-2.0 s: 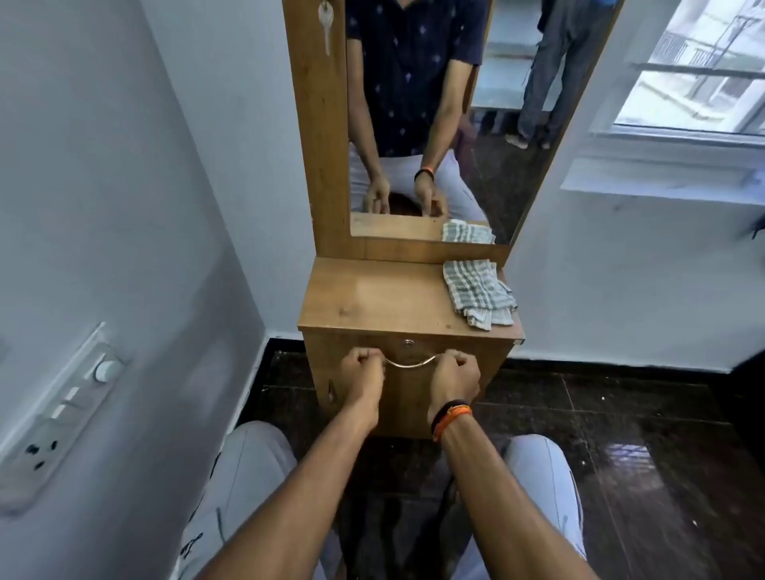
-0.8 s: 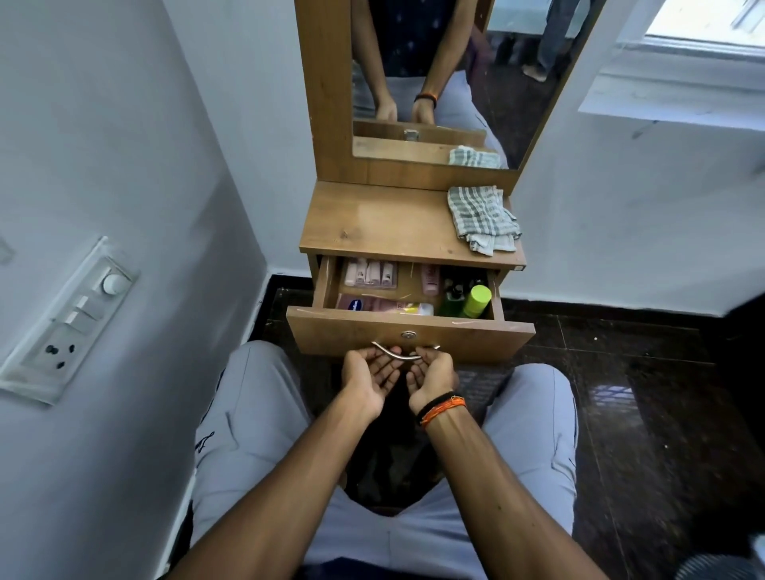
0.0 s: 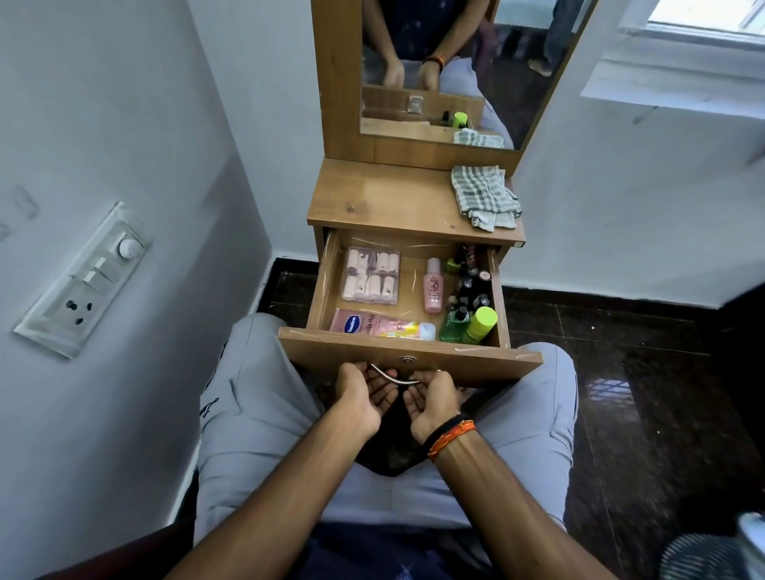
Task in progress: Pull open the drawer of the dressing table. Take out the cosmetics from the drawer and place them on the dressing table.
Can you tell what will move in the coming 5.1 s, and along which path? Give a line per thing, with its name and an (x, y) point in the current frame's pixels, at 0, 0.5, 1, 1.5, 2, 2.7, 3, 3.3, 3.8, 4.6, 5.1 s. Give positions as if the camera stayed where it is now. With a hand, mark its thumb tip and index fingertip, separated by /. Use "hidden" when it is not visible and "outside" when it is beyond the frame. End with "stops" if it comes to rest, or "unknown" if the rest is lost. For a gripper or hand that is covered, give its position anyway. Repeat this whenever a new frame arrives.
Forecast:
clear box of pink lipsticks: (371, 276) (371, 276) (371, 276) (373, 266) (372, 266) (371, 213) (358, 161) (352, 150) (342, 144) stops
left hand: (365, 365)/(384, 366) (377, 309)/(384, 312) (365, 263)/(367, 256) (373, 277)/(358, 262) (373, 282)/(357, 265) (348, 229)/(342, 215) (338, 178)/(333, 170) (335, 170)/(329, 165) (327, 169)/(322, 164) (364, 259)/(371, 257) (364, 285)/(371, 280)
right hand: (418, 375)/(413, 370) (427, 312)/(424, 299) (402, 260)/(393, 260) (385, 277)/(392, 283) (392, 280)/(391, 278) (404, 229)/(406, 228) (391, 182)/(386, 182) (385, 177)/(379, 173) (375, 179)/(368, 171) (387, 288)/(391, 290) (386, 337)/(389, 315)

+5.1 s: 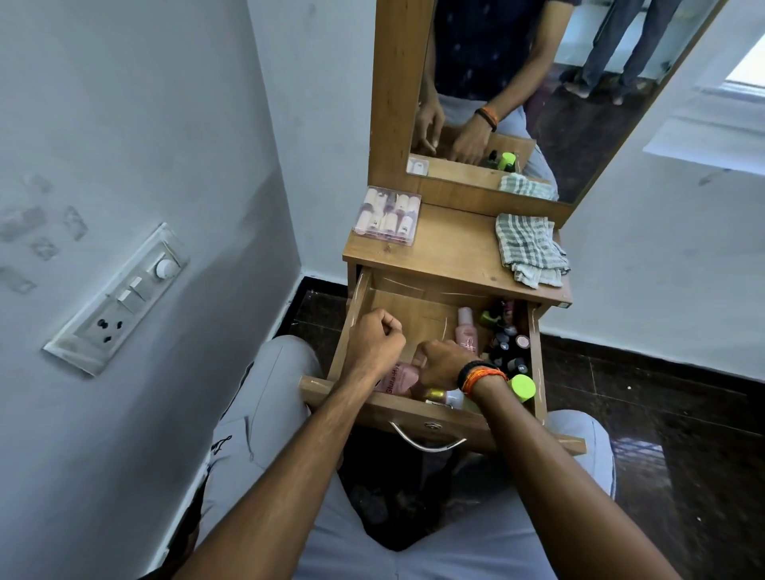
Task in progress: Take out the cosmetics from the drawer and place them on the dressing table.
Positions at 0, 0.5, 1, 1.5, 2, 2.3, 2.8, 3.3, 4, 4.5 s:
pink Vaseline tube: (409, 381) (416, 351) (405, 222) (372, 192) (371, 192) (371, 200) stops
small pink bottle with white cap: (466, 331) (466, 331) (466, 331) (466, 331) (466, 331) (466, 331) (466, 331) (466, 331) (462, 333) (436, 312)
left hand: (394, 332)/(402, 327) (379, 310)/(379, 301) (382, 272)/(390, 254) (348, 225)/(352, 210) (352, 229)/(348, 208) (352, 238)/(340, 218) (384, 285)/(388, 278) (450, 331)/(459, 333) (455, 339)/(443, 330) (419, 325)/(421, 305)
right hand: (410, 389)/(415, 363) (420, 368)/(422, 355) (392, 248)/(414, 235) (358, 216)/(383, 201) (359, 222)/(386, 200) (372, 226)/(409, 198) (447, 283)/(447, 277) (474, 312)/(480, 319) (457, 324)/(468, 324) (425, 319)/(440, 313)

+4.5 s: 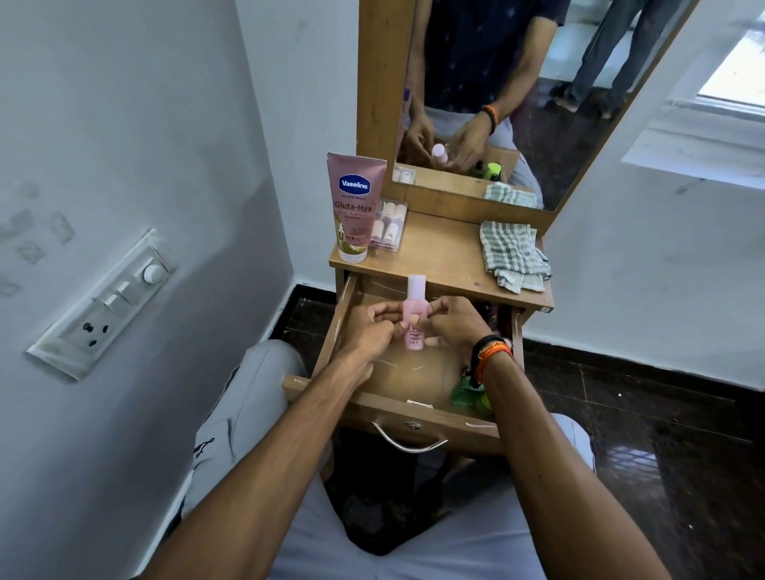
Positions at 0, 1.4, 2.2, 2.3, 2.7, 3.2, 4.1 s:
small pink bottle with white cap: (415, 315) (388, 233) stops
green glass bottle with black cap: (465, 392) (465, 392) (465, 392) (465, 392) (465, 392) (470, 392) (454, 334)
lime green bottle: (484, 404) (484, 404) (484, 404) (484, 404) (484, 404) (502, 401) (498, 348)
left hand: (404, 329)/(406, 310) (385, 269)/(382, 249) (409, 312)/(414, 305) (430, 326)/(434, 324) (473, 396)/(470, 369) (476, 406)/(474, 375) (455, 343)/(457, 319)
right hand: (410, 324)/(425, 318) (383, 248)/(397, 234) (450, 290)/(451, 279) (469, 305)/(468, 296) (501, 360)/(505, 360) (490, 397)/(499, 376) (488, 350)/(504, 319)

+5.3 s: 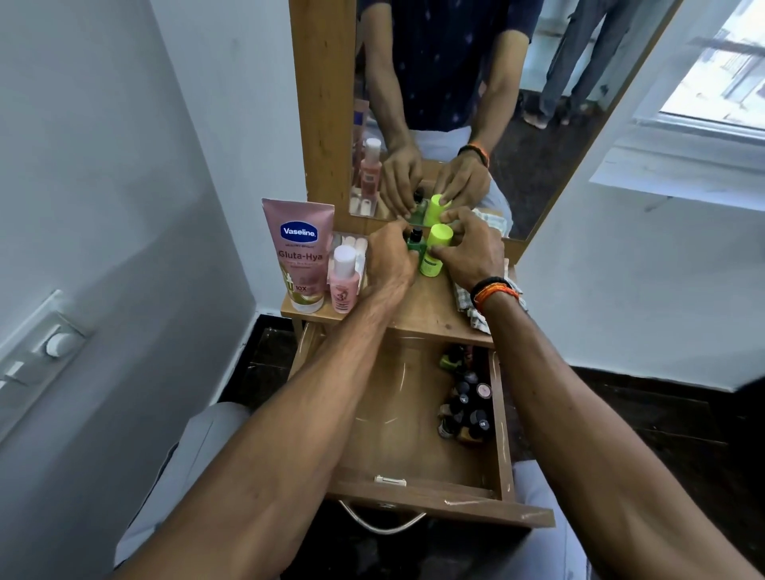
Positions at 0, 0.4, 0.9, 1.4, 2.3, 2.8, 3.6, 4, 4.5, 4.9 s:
pale blue nail polish with black cap: (448, 427) (448, 427) (448, 427) (448, 427) (444, 420) (441, 415) (415, 276) (415, 268) (410, 256) (410, 249)
orange nail polish with black cap: (471, 433) (471, 433) (471, 433) (471, 433) (476, 431) (466, 436) (443, 290) (434, 271) stops
left hand: (411, 254)/(415, 238) (403, 246)/(406, 221) (406, 263)/(398, 225) (447, 381)/(458, 371) (467, 421)/(456, 409) (455, 423)/(447, 413) (422, 279)/(413, 277) (418, 266)/(410, 259) (412, 261)/(406, 251) (414, 251)/(411, 246)
right hand: (431, 247)/(441, 221) (430, 245)/(442, 218) (442, 252)/(455, 219) (470, 364)/(469, 357) (480, 436)/(482, 427) (472, 437)/(478, 428) (451, 275)/(454, 268) (439, 258)/(442, 249) (435, 254)/(436, 243) (435, 252)/(438, 241)

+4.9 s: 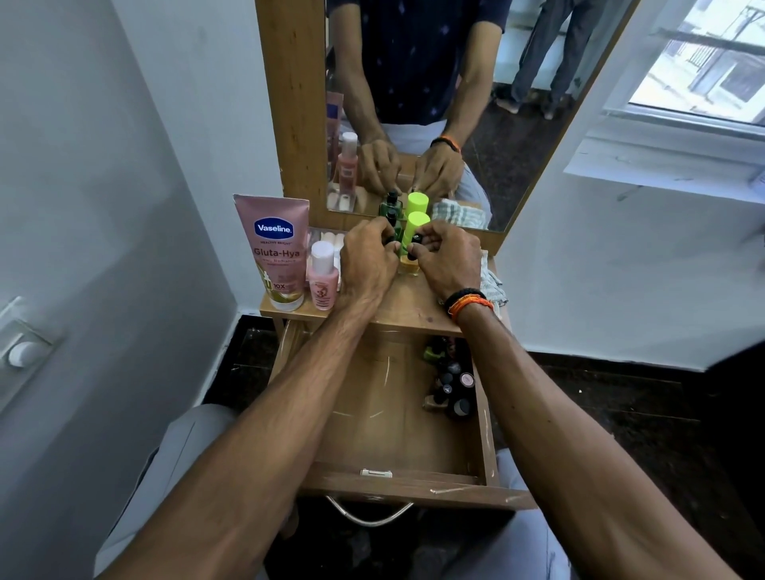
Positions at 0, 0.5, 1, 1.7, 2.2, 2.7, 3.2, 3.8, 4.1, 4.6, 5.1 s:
pale blue nail polish with black cap: (390, 243) (390, 244) (389, 244) (387, 261) (387, 261) (387, 261) (387, 261) (387, 261) (387, 261) hidden hidden
beige nail polish with black cap: (436, 398) (436, 398) (436, 398) (436, 398) (436, 398) (444, 397) (439, 399) (413, 347) (398, 297) (395, 271) (392, 264)
silver nail polish with black cap: (460, 408) (460, 408) (460, 408) (460, 408) (460, 408) (464, 408) (459, 411) (443, 341) (428, 279) (416, 271) (411, 271)
left hand: (393, 245)/(391, 240) (390, 250)/(391, 239) (390, 257)/(390, 234) (438, 390)/(442, 374) (451, 400)/(450, 381) (449, 403)/(449, 386) (447, 408)/(446, 393) (420, 341)/(414, 331) (406, 288)/(399, 279) (401, 268)/(399, 260) (396, 261)/(394, 254)
right hand: (414, 245)/(417, 234) (413, 245)/(415, 233) (418, 248)/(423, 230) (459, 376)/(457, 371) (461, 395)/(462, 387) (464, 403)/(462, 397) (461, 410)/(460, 407) (445, 337)/(455, 320) (427, 274)/(435, 261) (416, 264)/(421, 250) (407, 266)/(414, 252)

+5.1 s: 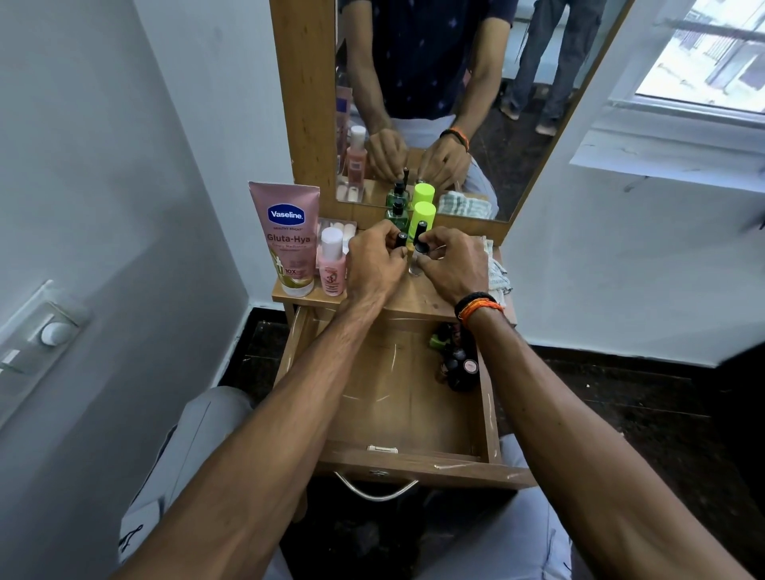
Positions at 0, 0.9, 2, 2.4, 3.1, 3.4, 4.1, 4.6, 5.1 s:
dark nail polish with black cap: (446, 372) (446, 372) (446, 372) (446, 372) (451, 368) (440, 365) (398, 273) (395, 260) (395, 258)
black lipstick with pink top: (469, 371) (469, 371) (469, 371) (469, 371) (469, 371) (470, 370) (427, 275) (417, 263) (420, 262)
left hand: (403, 249)/(401, 242) (397, 250)/(397, 238) (434, 325)/(434, 312) (455, 379)/(456, 353) (449, 371)/(455, 352) (443, 374)/(444, 355) (412, 281)/(406, 262) (404, 266)/(397, 249) (404, 267)/(395, 243)
right hand: (414, 254)/(420, 240) (416, 252)/(423, 238) (464, 297)/(465, 290) (463, 366)/(469, 354) (469, 375)/(468, 355) (464, 375)/(469, 355) (426, 270)/(431, 256) (415, 261)/(421, 242) (418, 263)/(426, 238)

